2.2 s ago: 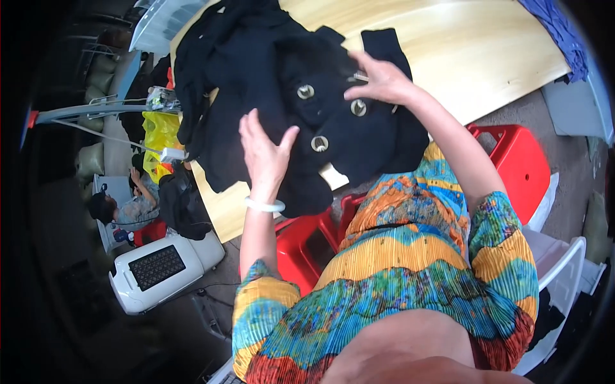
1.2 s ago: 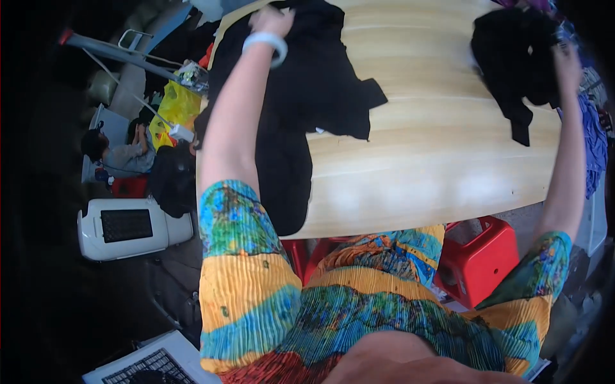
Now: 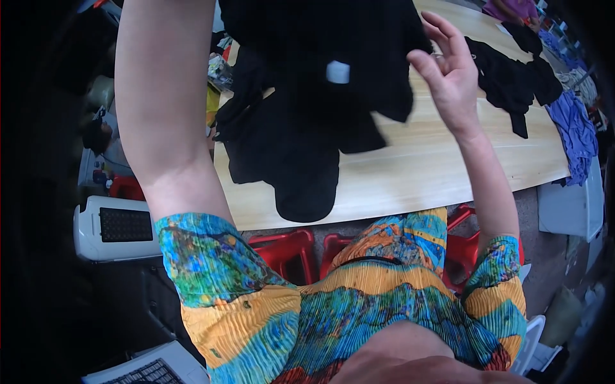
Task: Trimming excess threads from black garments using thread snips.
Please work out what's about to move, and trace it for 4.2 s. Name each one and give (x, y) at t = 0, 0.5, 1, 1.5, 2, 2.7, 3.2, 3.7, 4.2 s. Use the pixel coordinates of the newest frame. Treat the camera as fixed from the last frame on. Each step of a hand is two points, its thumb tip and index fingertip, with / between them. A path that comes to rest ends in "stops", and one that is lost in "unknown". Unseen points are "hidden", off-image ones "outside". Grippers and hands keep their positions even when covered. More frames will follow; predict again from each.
black buttoned garment: (350, 83) (391, 124) (398, 138) (406, 143) (384, 115) (389, 113) (385, 98) (392, 122) (378, 113)
thread snips: (434, 56) (484, 93) (462, 134) (439, 144) (437, 143) (434, 141) (434, 155) (418, 179) (378, 195)
right hand: (412, 47)/(428, 12) (469, 83)/(470, 74) (459, 136)/(461, 133) (433, 148)/(444, 133) (479, 94)/(480, 80) (432, 147)/(434, 139) (418, 166)/(416, 151) (405, 189)/(405, 182) (360, 204)/(362, 185)

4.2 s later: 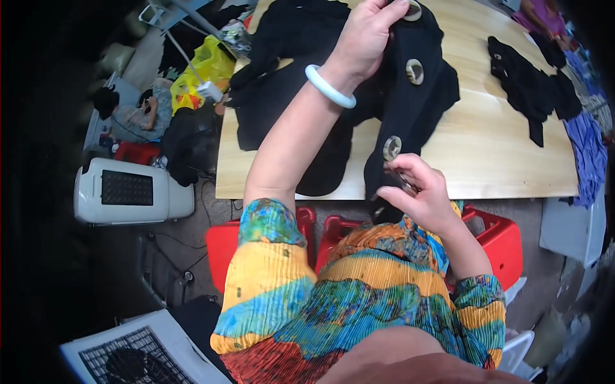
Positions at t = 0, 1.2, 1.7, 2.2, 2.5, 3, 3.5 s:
black buttoned garment: (413, 91) (367, 127) (367, 127) (346, 102) (419, 79) (434, 160) (434, 166)
thread snips: (404, 180) (409, 101) (418, 110) (466, 51) (564, 74) (485, 146) (466, 137)
left hand: (403, 3)/(416, 7) (314, 75)/(318, 79) (313, 83)/(317, 87) (197, 9)/outside outside (433, 128)/(441, 131) (425, 123)/(425, 119)
right hand: (382, 189)/(388, 167) (404, 102)/(398, 101) (406, 114)/(424, 99) (445, 49)/(438, 40) (543, 66)/(538, 57) (472, 147)/(470, 124) (452, 146)/(449, 129)

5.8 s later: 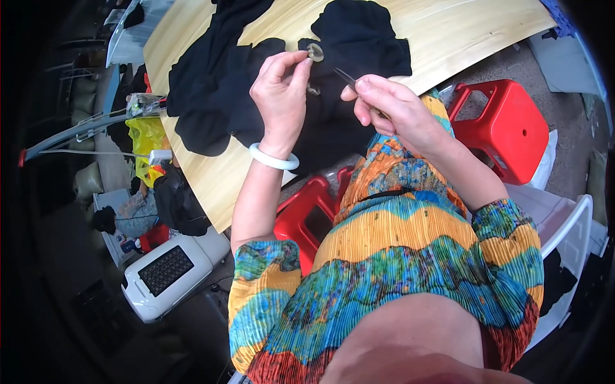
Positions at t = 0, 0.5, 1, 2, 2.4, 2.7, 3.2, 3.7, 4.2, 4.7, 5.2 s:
black buttoned garment: (346, 91) (340, 100) (339, 96) (328, 94) (324, 88) (327, 92) (340, 108) (341, 110) (336, 114) (337, 112) (328, 112)
thread snips: (352, 83) (338, 80) (330, 91) (360, 14) (365, 5) (355, 50) (348, 53) (352, 56) (347, 88) (349, 80) (344, 71)
left hand: (305, 61)/(301, 54) (294, 65)/(298, 61) (299, 85)/(300, 75) (299, 79)/(298, 62) (287, 87)/(280, 53) (297, 87)/(286, 55) (332, 99)/(336, 81) (317, 91)/(328, 94) (310, 84)/(317, 85) (303, 75)/(309, 75) (278, 105)/(265, 95)
right hand: (363, 83)/(349, 100) (344, 84)/(334, 99) (343, 93)/(329, 111) (341, 36)/(340, 19) (337, 21)/outside (326, 73)/(333, 44) (337, 80)/(334, 60) (342, 71)/(347, 53) (349, 99)/(356, 84) (347, 94)/(344, 70) (329, 94)/(331, 76)

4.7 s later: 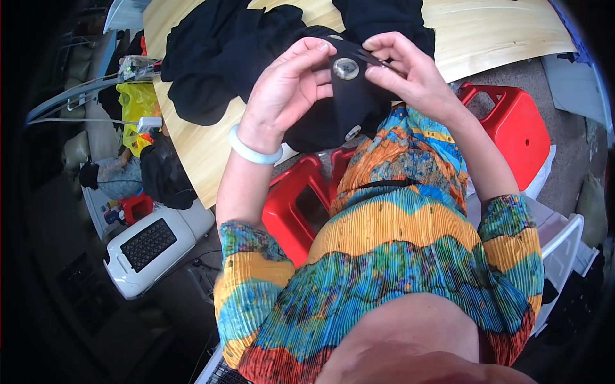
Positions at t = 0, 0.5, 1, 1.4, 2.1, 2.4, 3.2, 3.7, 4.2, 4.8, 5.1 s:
black buttoned garment: (356, 91) (343, 90) (343, 91) (347, 90) (345, 92) (342, 89) (340, 85) (340, 83) (337, 94) stops
thread snips: (373, 59) (368, 49) (364, 49) (369, 55) (348, 81) (356, 50) (335, 23) (343, 25) (333, 73) (333, 51) (340, 34)
left hand: (323, 46)/(330, 46) (288, 75)/(274, 63) (332, 79)/(331, 77) (322, 76)/(324, 80) (328, 83)/(328, 80) (310, 69)/(313, 65) (317, 90)/(318, 71) (305, 73)/(307, 73) (295, 62)/(300, 62) (292, 52)/(294, 47) (290, 58)/(283, 49)
right hand: (369, 73)/(367, 48) (349, 71)/(351, 51) (345, 71)/(347, 48) (354, 64)/(355, 51) (359, 88)/(361, 100) (358, 63)/(354, 52) (318, 36)/(321, 21) (327, 41)/(329, 23) (337, 86)/(343, 67) (325, 65)/(328, 40) (327, 57)/(326, 34)

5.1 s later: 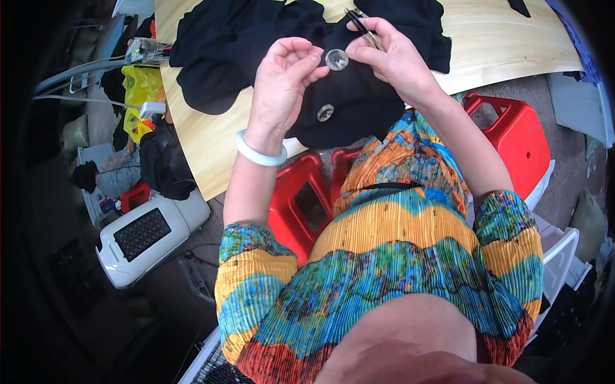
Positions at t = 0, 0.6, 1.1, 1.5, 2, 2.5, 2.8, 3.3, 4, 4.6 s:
black buttoned garment: (356, 86) (360, 88) (359, 87) (358, 82) (357, 88) (360, 86) (358, 90) (358, 90) (358, 77) (366, 73)
thread snips: (365, 33) (367, 32) (366, 35) (373, 29) (370, 35) (386, 30) (360, 67) (362, 60) (396, 20) (423, 16)
left hand: (313, 49)/(307, 40) (343, 71)/(326, 55) (328, 59)/(326, 55) (316, 67)/(310, 70) (334, 66)/(328, 64) (321, 48)/(329, 53) (333, 46)/(340, 47) (341, 53)/(349, 57) (311, 51)/(313, 39) (320, 61)/(328, 32)
right hand: (352, 53)/(350, 31) (352, 57)/(350, 38) (354, 57)/(350, 38) (357, 53)/(355, 38) (355, 58)/(352, 39) (387, 43)/(378, 39) (372, 77)/(362, 90) (374, 68)/(361, 79) (375, 41)/(379, 17) (404, 27)/outside

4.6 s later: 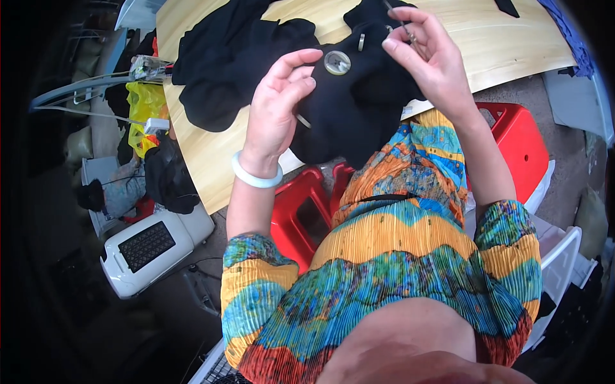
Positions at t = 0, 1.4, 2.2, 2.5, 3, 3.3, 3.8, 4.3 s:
black buttoned garment: (356, 91) (351, 105) (348, 111) (349, 98) (348, 100) (352, 100) (347, 103) (361, 100)
thread snips: (406, 32) (346, 95) (335, 97) (398, 65) (372, 101) (343, 99) (377, 61) (355, 100)
left hand: (311, 82)/(318, 54) (308, 106)/(304, 82) (318, 104)/(313, 75) (301, 101)/(296, 74) (304, 83)/(305, 72) (312, 87)/(309, 74) (300, 97)/(297, 84) (319, 82)/(314, 70)
right hand: (389, 44)/(393, 15) (346, 106)/(349, 90) (338, 92)/(339, 77) (379, 74)/(389, 64) (355, 117)/(363, 96) (337, 106)/(347, 96) (365, 79)/(362, 84) (346, 103)/(353, 93)

